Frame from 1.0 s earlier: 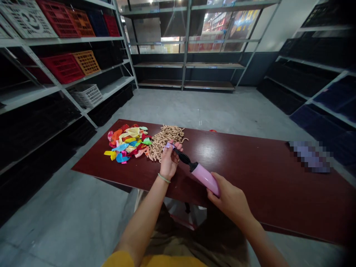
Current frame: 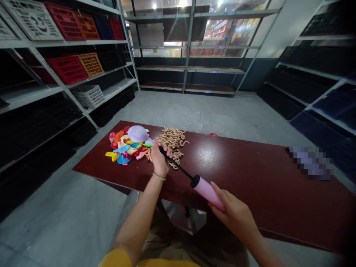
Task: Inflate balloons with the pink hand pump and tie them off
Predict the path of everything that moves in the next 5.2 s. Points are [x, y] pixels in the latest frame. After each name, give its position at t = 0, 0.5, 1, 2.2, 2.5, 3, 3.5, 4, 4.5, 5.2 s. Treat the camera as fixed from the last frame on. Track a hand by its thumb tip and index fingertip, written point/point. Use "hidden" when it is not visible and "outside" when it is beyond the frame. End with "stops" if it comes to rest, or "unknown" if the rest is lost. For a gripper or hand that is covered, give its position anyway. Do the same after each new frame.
lavender balloon: [139, 134] [147, 137] [151, 137] [152, 135] [152, 136] [146, 139] [150, 138] [146, 137] [148, 138] [149, 136]
pink hand pump: [205, 190] [188, 172] [209, 191] [187, 174] [196, 181] [204, 183] [199, 184] [208, 189] [192, 178] [189, 174]
left hand: [156, 140]/[160, 145] [166, 144]/[169, 149] [166, 145]/[168, 149] [167, 148]/[169, 151] [167, 147]/[169, 151] [164, 147]/[166, 151] [167, 149]/[169, 152] [164, 147]/[165, 151] [166, 148]/[168, 152] [167, 148]/[170, 151]
right hand: [214, 202]/[212, 184] [191, 182]/[194, 167] [219, 203]/[218, 185] [192, 184]/[195, 169] [204, 194]/[204, 176] [212, 193]/[210, 176] [206, 197]/[207, 178] [219, 203]/[215, 187] [202, 193]/[200, 179] [197, 186]/[196, 172]

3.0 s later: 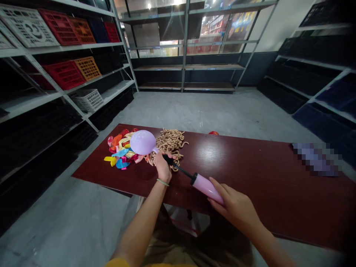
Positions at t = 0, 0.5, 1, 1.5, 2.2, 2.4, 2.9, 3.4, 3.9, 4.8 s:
lavender balloon: [143, 142] [147, 141] [143, 140] [145, 142] [146, 140] [149, 138] [145, 138] stops
pink hand pump: [204, 185] [199, 187] [209, 191] [192, 181] [189, 176] [188, 178] [212, 194] [186, 177] [199, 183] [197, 181]
right hand: [213, 196]/[210, 179] [207, 200]/[207, 181] [221, 206]/[216, 190] [202, 196]/[200, 181] [197, 189]/[196, 175] [196, 192]/[194, 176] [227, 210]/[222, 196] [194, 191]/[191, 175] [208, 194]/[204, 180] [207, 191]/[202, 179]

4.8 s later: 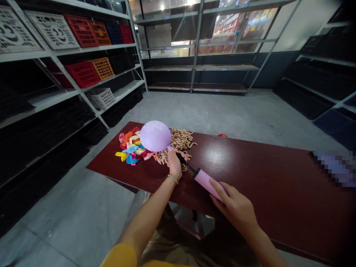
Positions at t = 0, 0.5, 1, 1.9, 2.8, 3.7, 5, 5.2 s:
pink hand pump: [206, 182] [210, 189] [197, 177] [198, 179] [199, 180] [203, 183] [202, 184] [214, 195]
right hand: [215, 193]/[211, 180] [222, 207]/[219, 190] [205, 188]/[203, 174] [206, 191]/[205, 177] [207, 192]/[206, 177] [211, 196]/[209, 181] [212, 201]/[210, 183] [228, 215]/[224, 197]

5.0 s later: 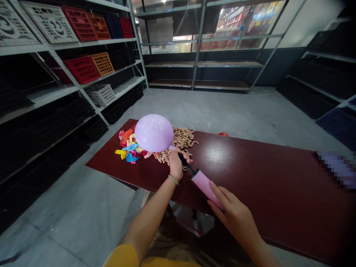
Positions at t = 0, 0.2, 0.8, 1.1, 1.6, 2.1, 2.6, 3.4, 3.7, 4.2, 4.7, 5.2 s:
lavender balloon: [154, 133] [155, 132] [156, 131] [146, 132] [167, 127] [188, 132] [205, 149] [216, 161] [215, 161] [213, 168] [213, 174] [187, 198]
pink hand pump: [204, 184] [216, 196] [199, 178] [225, 191] [248, 171] [247, 168] [268, 188] stops
left hand: [177, 148]/[180, 152] [176, 147]/[179, 151] [178, 147]/[180, 152] [171, 145]/[173, 149] [181, 151]/[182, 158] [194, 160]/[190, 169] [202, 173]/[192, 182] [186, 165]/[185, 155] [193, 163]/[191, 156] [190, 159]/[189, 155] [189, 163]/[190, 161] [169, 158]/[171, 155]
right hand: [213, 201]/[211, 184] [229, 216]/[226, 198] [206, 192]/[205, 175] [234, 207]/[233, 189] [253, 184]/[257, 170] [248, 174]/[247, 160] [197, 168]/[192, 164] [198, 159]/[193, 159] [197, 158]/[192, 157] [195, 162]/[191, 161] [196, 167]/[191, 165] [196, 137]/[190, 134]

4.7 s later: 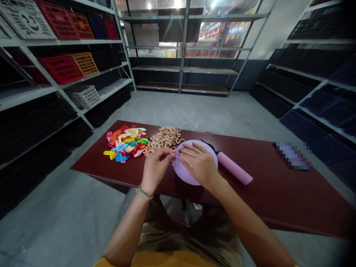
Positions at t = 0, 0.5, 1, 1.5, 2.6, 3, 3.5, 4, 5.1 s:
lavender balloon: [195, 162] [174, 183] [172, 179] [204, 171] [201, 171] [201, 170] [194, 151] [190, 161] [197, 165]
short tan rope piece: hidden hidden [175, 137] [194, 138] [189, 149] [191, 148] [196, 147] [191, 153] [191, 154]
left hand: [175, 154]/[176, 153] [157, 151]/[159, 149] [157, 150]/[160, 149] [191, 141]/[193, 142] [193, 141]/[191, 141] [193, 142]/[191, 142] [187, 146]/[187, 145] [187, 148]/[187, 149] [188, 147]/[186, 155]
right hand: [181, 157]/[177, 157] [180, 132]/[176, 131] [174, 137]/[173, 138] [194, 135]/[193, 137] [187, 154]/[194, 150] [195, 150]/[197, 151] [206, 146]/[204, 146] [202, 151]/[199, 151] [202, 155]/[193, 154]

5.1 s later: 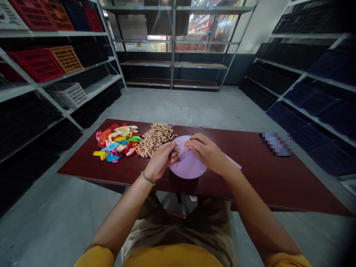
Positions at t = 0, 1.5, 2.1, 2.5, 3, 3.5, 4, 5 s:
lavender balloon: [188, 158] [186, 158] [184, 155] [186, 157] [188, 158] [189, 155] [192, 151] [185, 124]
short tan rope piece: [181, 148] [179, 147] [178, 153] [179, 153] [178, 154] [177, 153] [176, 151] [173, 147]
left hand: [178, 141]/[177, 150] [175, 145]/[177, 153] [178, 151]/[178, 155] [179, 150]/[177, 153] [177, 151]/[176, 148] [176, 148]/[176, 147] [175, 145]/[174, 145] [168, 140]/[166, 143]
right hand: [192, 148]/[183, 148] [187, 146]/[185, 146] [183, 152]/[182, 151] [182, 153]/[182, 154] [180, 150]/[178, 149] [182, 151]/[182, 153] [187, 156]/[185, 158] [192, 153]/[198, 140]

